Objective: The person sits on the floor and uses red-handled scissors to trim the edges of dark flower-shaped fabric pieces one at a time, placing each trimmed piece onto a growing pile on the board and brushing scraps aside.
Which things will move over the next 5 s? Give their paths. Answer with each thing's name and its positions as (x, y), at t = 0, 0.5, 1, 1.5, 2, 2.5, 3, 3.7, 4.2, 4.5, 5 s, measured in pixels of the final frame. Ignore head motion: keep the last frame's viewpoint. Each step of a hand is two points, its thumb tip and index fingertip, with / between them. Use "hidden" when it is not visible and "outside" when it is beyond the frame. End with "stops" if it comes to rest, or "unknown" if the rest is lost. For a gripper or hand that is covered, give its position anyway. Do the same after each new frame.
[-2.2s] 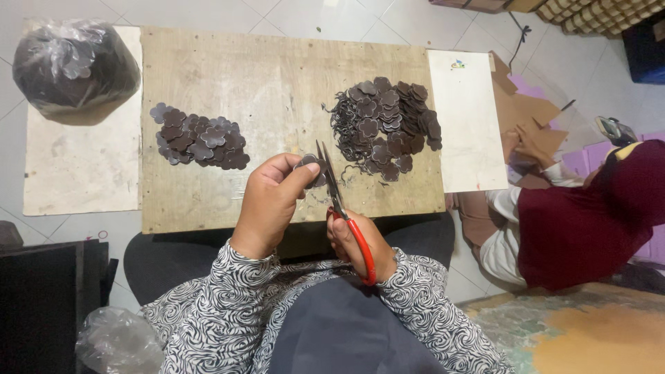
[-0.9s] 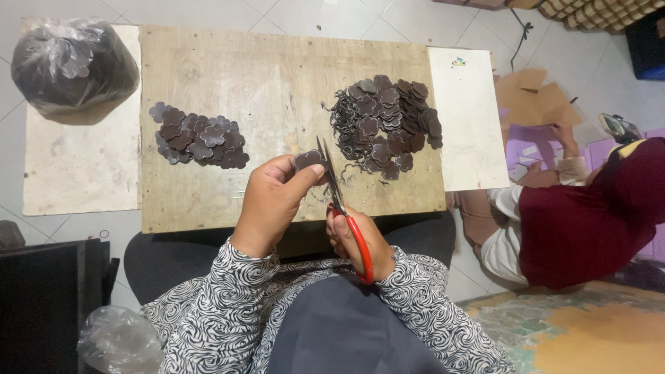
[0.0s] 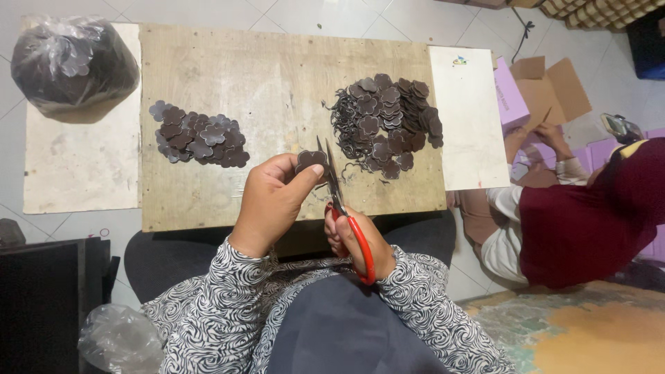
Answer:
dark flower-shaped fabric piece: (313, 166) (315, 162) (322, 163) (320, 163) (314, 162) (313, 163) (314, 165) (318, 168) (320, 170) (320, 173) (326, 180)
left hand: (317, 169)/(322, 171) (315, 165)/(321, 168) (322, 168)/(327, 175) (321, 166)/(328, 169) (315, 165)/(321, 166) (317, 167)/(319, 172) (317, 168)/(319, 175) (320, 174)/(318, 182) (320, 174)/(322, 173) (319, 177)/(322, 175) (328, 180)/(332, 180)
right hand: (340, 218)/(335, 235) (339, 219)/(336, 236) (344, 222)/(330, 229) (343, 218)/(335, 229) (341, 220)/(339, 235) (339, 221)/(333, 235) (340, 222)/(333, 234) (339, 228)/(330, 234) (339, 228)/(327, 231) (341, 230)/(330, 233) (349, 230)/(328, 229)

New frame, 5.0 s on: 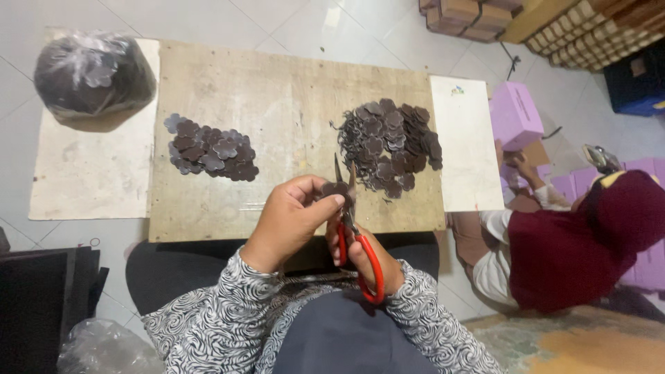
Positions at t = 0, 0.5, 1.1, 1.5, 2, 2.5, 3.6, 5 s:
red-handled scissors: (349, 224) (346, 223) (350, 217) (360, 214) (358, 212) (354, 214) (348, 218) (348, 220)
dark flower-shaped fabric piece: (335, 196) (332, 194) (336, 187) (347, 185) (342, 183) (335, 182) (321, 178) (326, 179)
left hand: (336, 197)/(340, 197) (332, 195)/(337, 195) (338, 188)/(339, 189) (348, 184)/(348, 188) (342, 183)/(344, 183) (334, 178)/(339, 180) (325, 177)/(326, 178) (329, 183)/(332, 186)
right hand: (357, 245)/(333, 244) (358, 245)/(331, 241) (357, 233)/(334, 237) (365, 228)/(343, 233) (362, 227)/(347, 237) (358, 228)/(349, 242) (348, 225)/(342, 243) (350, 230)/(343, 247)

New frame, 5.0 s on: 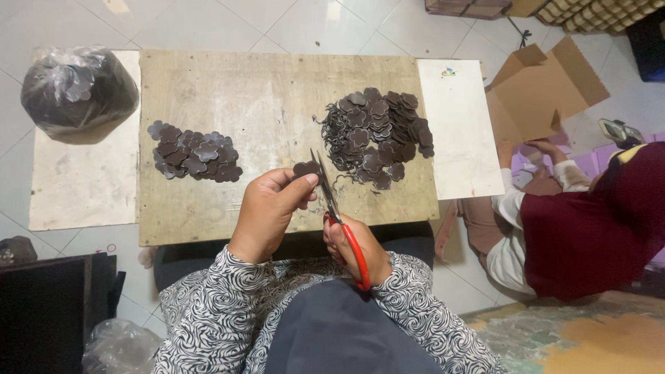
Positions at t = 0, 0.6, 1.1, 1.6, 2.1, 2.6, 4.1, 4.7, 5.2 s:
dark flower-shaped fabric piece: (308, 175) (307, 174) (308, 177) (307, 178) (306, 178) (305, 177) (314, 182) (317, 185) (317, 189)
left hand: (311, 179)/(315, 181) (310, 180)/(313, 181) (312, 183)/(317, 187) (312, 184)/(316, 189) (313, 184)/(317, 188) (309, 184)/(309, 192) (313, 189)/(313, 192) stops
right hand: (335, 225)/(332, 243) (332, 225)/(329, 240) (333, 228)/(328, 239) (333, 231)/(328, 241) (334, 231)/(332, 243) (334, 233)/(330, 245) (337, 240)/(332, 246) (338, 242)/(328, 243) (337, 248)/(324, 246)

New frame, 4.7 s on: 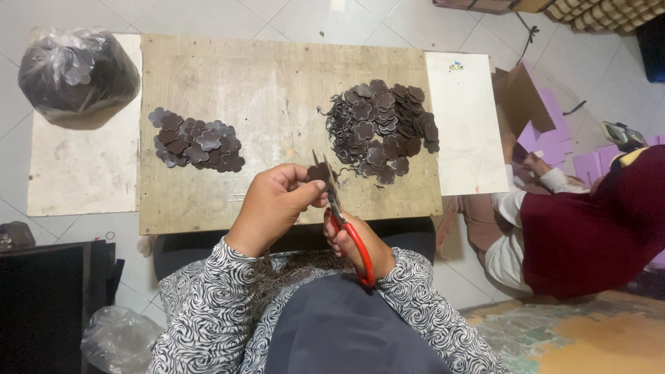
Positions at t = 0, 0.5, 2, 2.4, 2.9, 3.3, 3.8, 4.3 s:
red-handled scissors: (336, 214) (334, 217) (341, 215) (341, 215) (344, 215) (344, 212) (348, 211) (348, 210)
dark flower-shaped fabric piece: (321, 178) (321, 182) (325, 186) (327, 188) (330, 189) (331, 186) (334, 180) (333, 179)
left hand: (319, 184)/(321, 183) (317, 183)/(319, 181) (325, 186)/(325, 183) (327, 186)/(329, 185) (330, 185)/(332, 189) (328, 184)/(329, 185) (335, 181)/(334, 182) (332, 179)/(332, 178)
right hand: (341, 235)/(331, 236) (340, 242)/(326, 239) (349, 242)/(326, 236) (352, 242)/(329, 235) (357, 241)/(330, 237) (352, 234)/(334, 236) (344, 225)/(334, 228) (346, 220)/(334, 228)

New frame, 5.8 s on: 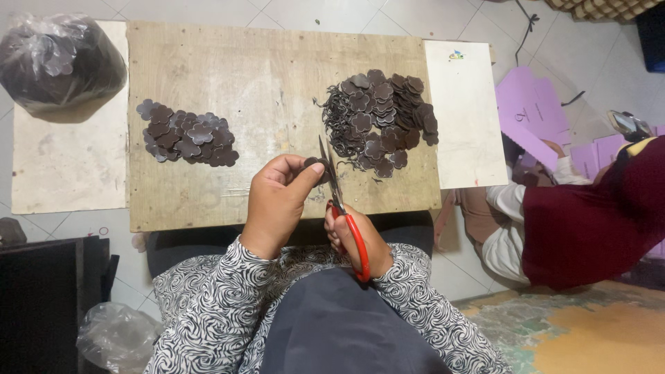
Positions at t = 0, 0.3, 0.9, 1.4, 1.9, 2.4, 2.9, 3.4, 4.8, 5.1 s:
dark flower-shaped fabric piece: (317, 170) (317, 171) (307, 167) (306, 169) (310, 171) (305, 169) (302, 167) (295, 164) (315, 164) (315, 164)
left hand: (318, 169)/(318, 169) (317, 168)/(318, 168) (309, 165)/(308, 159) (311, 169)/(310, 160) (316, 170)/(312, 164) (310, 170)/(304, 155) (307, 175)/(310, 156) (300, 166)/(290, 149) (319, 172)/(310, 153) (320, 170)/(309, 152)

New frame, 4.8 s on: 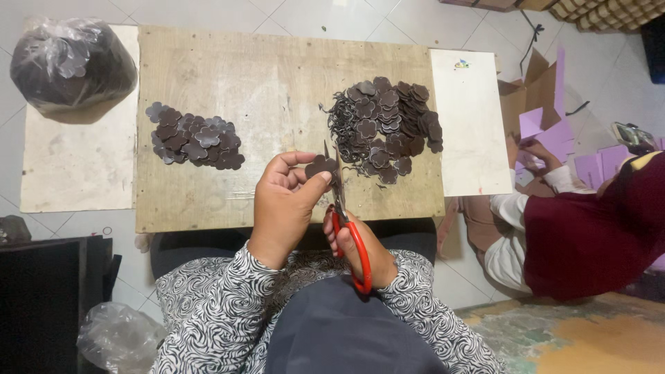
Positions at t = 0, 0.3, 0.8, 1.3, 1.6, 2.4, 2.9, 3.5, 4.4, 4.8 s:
dark flower-shaped fabric piece: (321, 169) (321, 170) (320, 170) (319, 171) (317, 172) (322, 177) (322, 174) (324, 178) (328, 185) (328, 188)
left hand: (325, 177)/(316, 158) (325, 176)/(315, 158) (323, 175)/(313, 157) (319, 178)/(305, 154) (318, 178)/(299, 151) (324, 184)/(304, 155) (320, 181)/(305, 157) (323, 185)/(309, 162) (326, 186)/(326, 183) (329, 189)/(329, 187)
right hand: (343, 231)/(326, 234) (344, 234)/(325, 234) (342, 231)/(333, 238) (344, 234)/(336, 239) (342, 235)/(338, 243) (341, 236)/(334, 240) (342, 234)/(336, 241) (342, 237)/(334, 238) (351, 237)/(334, 241) (353, 242)/(328, 242)

